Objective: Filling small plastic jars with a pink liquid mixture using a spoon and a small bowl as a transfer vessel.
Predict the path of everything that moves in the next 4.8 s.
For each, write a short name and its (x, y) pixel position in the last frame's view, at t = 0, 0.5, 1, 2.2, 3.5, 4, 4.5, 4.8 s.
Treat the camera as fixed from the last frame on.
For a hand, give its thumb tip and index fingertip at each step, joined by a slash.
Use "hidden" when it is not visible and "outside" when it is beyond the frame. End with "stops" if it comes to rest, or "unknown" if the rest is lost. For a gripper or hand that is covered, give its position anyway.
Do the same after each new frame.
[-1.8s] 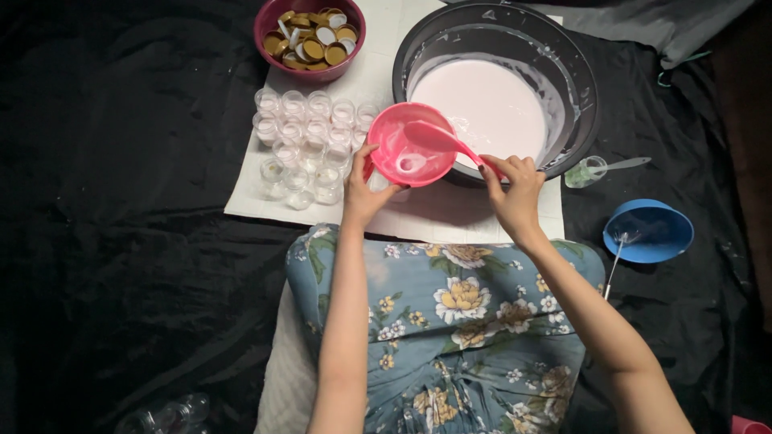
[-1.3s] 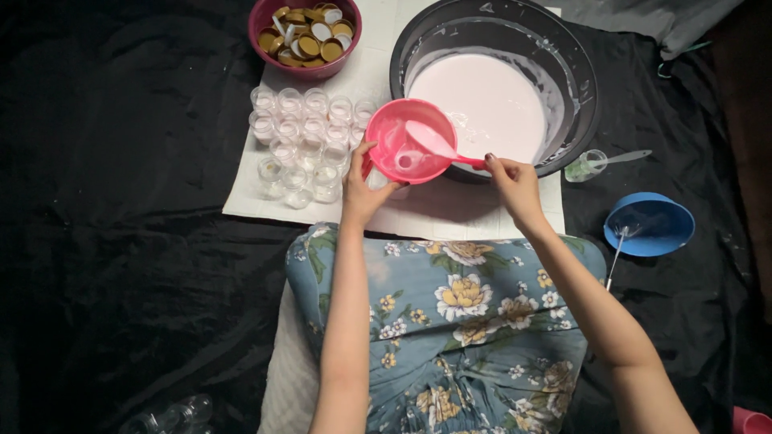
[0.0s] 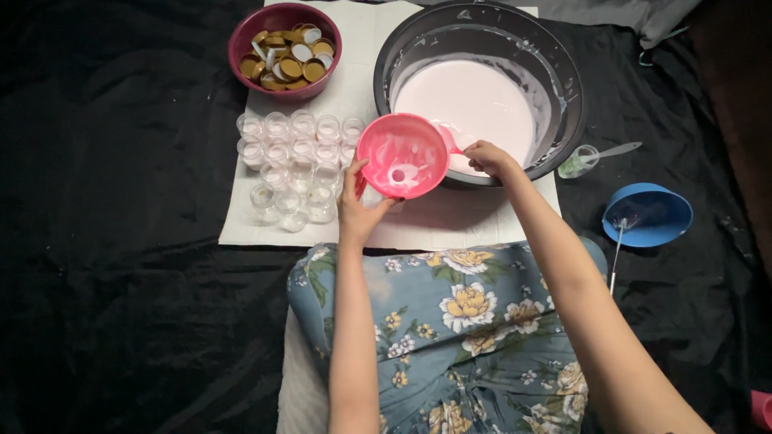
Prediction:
pink plastic spoon: (455, 148) (477, 113) (482, 121) (456, 138) (448, 153) stops
right hand: (466, 155)/(462, 158) (492, 126)/(491, 121) (501, 136)/(499, 131) (477, 161)/(478, 156) (473, 184)/(476, 186) stops

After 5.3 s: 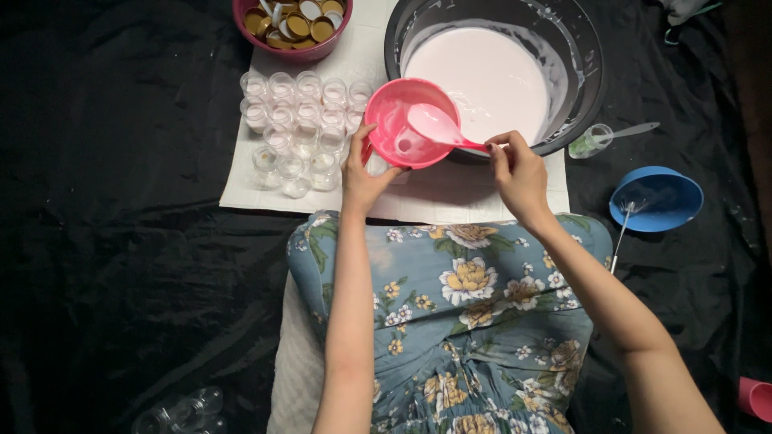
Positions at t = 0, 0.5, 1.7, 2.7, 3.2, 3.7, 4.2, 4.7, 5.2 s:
pink plastic spoon: (460, 140) (466, 108) (468, 123) (494, 100) (487, 100) (469, 114) stops
right hand: (492, 147)/(489, 147) (509, 117)/(502, 117) (481, 128)/(480, 128) (514, 113)/(508, 112) (514, 116)/(504, 113) (493, 136)/(487, 126) (495, 138)/(488, 128) (492, 140)/(488, 128) (490, 144)/(486, 128)

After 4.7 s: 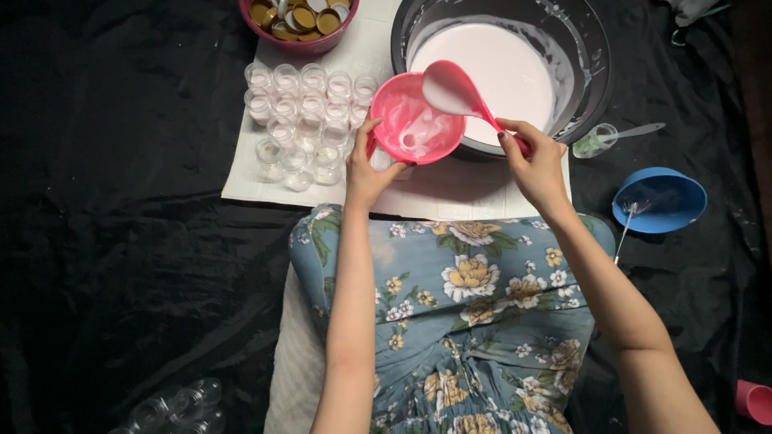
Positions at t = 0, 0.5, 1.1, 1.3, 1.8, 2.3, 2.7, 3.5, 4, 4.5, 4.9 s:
pink plastic spoon: (478, 110) (476, 112) (473, 117) (473, 117) (469, 118) (469, 119) (467, 121) (466, 124) (466, 124) (466, 126) (457, 122)
right hand: (502, 136)/(497, 125) (499, 140)/(496, 124) (492, 147)/(491, 130) (493, 149)/(491, 133) (493, 150)/(492, 135) (495, 151)/(491, 136) (494, 155)/(489, 138) (492, 157)/(487, 139) (493, 158)/(488, 140) (493, 159)/(487, 141) (475, 145)/(475, 135)

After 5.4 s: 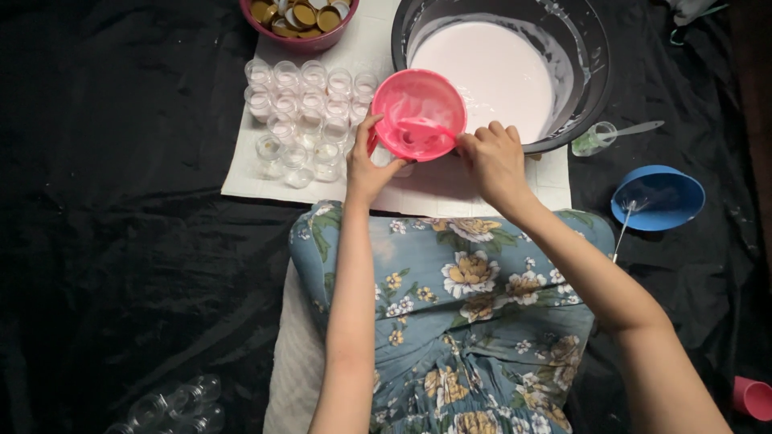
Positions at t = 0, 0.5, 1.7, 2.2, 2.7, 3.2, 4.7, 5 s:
pink plastic spoon: (444, 131) (452, 116) (446, 103) (445, 90) (449, 116) (444, 126) (443, 134) (455, 124)
right hand: (462, 153)/(464, 150) (472, 135)/(471, 132) (461, 121)/(466, 120) (463, 103)/(466, 102) (466, 126)/(469, 123) (463, 139)/(465, 135) (464, 147)/(467, 147) (489, 125)/(478, 125)

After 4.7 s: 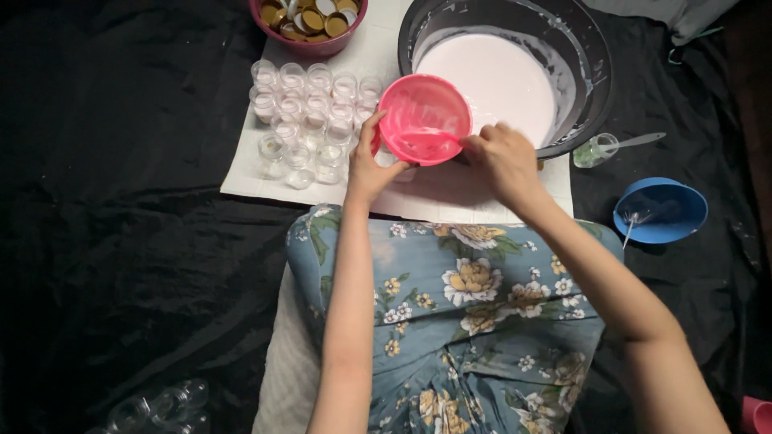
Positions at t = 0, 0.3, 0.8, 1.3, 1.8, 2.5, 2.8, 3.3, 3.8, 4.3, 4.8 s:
pink plastic spoon: (448, 137) (460, 127) (454, 133) (456, 119) (446, 138) (454, 119) (446, 140) (447, 137) (453, 124) stops
right hand: (469, 150)/(471, 151) (494, 129)/(484, 129) (471, 137)/(476, 136) (473, 132)/(478, 133) (457, 155)/(463, 153) (471, 143)/(474, 135) (455, 154)/(465, 156) (453, 152)/(463, 155) (461, 142)/(467, 139) (460, 146)/(467, 143) (456, 149)/(464, 147)

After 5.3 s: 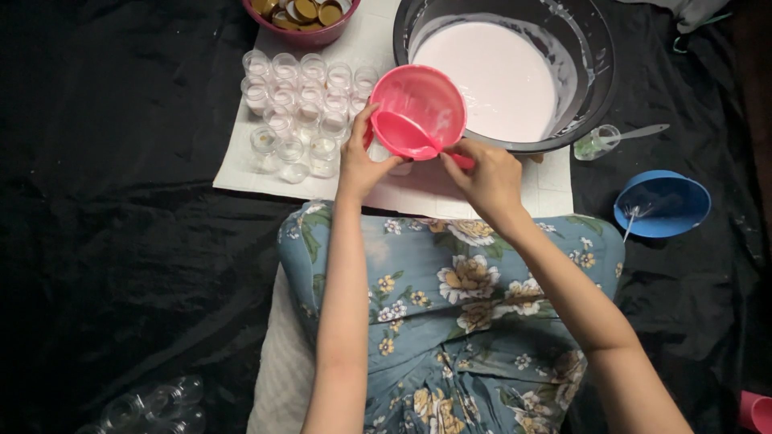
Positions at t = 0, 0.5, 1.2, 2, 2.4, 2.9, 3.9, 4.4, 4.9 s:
pink plastic spoon: (432, 145) (434, 139) (443, 116) (442, 132) (437, 148) (442, 134) (451, 127) (454, 126) (458, 126)
left hand: (411, 158)/(378, 100) (411, 159)/(376, 98) (411, 158)/(376, 98) (408, 158)/(374, 99) (411, 159)/(375, 99) (410, 157)/(375, 98) (409, 158)/(373, 99) (411, 158)/(374, 99) (379, 130)/(342, 93)
right hand: (442, 159)/(448, 153) (443, 148)/(449, 147) (459, 142)/(464, 139) (453, 158)/(462, 160) (451, 167)/(455, 164) (451, 146)/(458, 139) (462, 132)/(467, 116) (428, 158)/(439, 139) (438, 150)/(452, 142)

